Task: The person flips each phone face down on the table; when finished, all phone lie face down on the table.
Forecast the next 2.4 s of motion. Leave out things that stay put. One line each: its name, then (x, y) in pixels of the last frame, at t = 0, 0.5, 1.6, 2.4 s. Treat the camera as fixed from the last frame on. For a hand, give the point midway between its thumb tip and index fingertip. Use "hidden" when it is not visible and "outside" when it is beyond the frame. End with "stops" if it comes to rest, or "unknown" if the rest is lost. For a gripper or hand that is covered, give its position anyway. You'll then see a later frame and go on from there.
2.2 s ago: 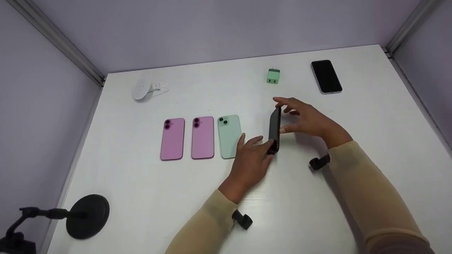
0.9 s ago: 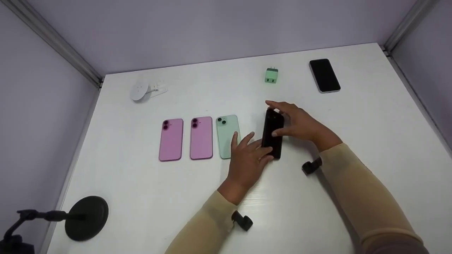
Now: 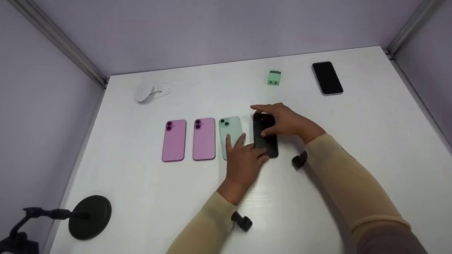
light blue phone: (328, 78) (328, 78) (328, 78) (321, 89)
right hand: (257, 120) (253, 119) (254, 118) (312, 100)

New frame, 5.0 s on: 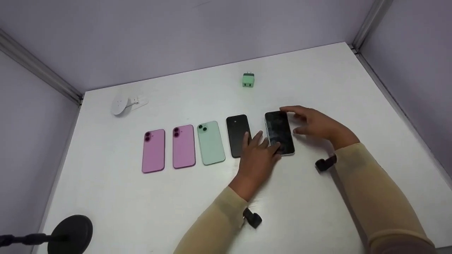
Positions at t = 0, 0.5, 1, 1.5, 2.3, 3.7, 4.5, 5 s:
light blue phone: (280, 133) (279, 134) (280, 134) (279, 134) (277, 131) (276, 143) (275, 140) (275, 138)

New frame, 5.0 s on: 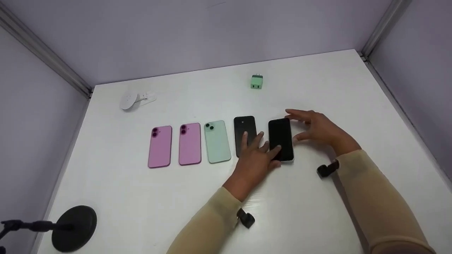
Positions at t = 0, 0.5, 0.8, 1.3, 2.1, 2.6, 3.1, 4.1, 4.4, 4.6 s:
left hand: (281, 153) (282, 151) (283, 150) (285, 148) (276, 146) stops
right hand: (289, 124) (290, 121) (289, 119) (284, 118) (278, 121) (278, 122) (278, 126) (281, 131) stops

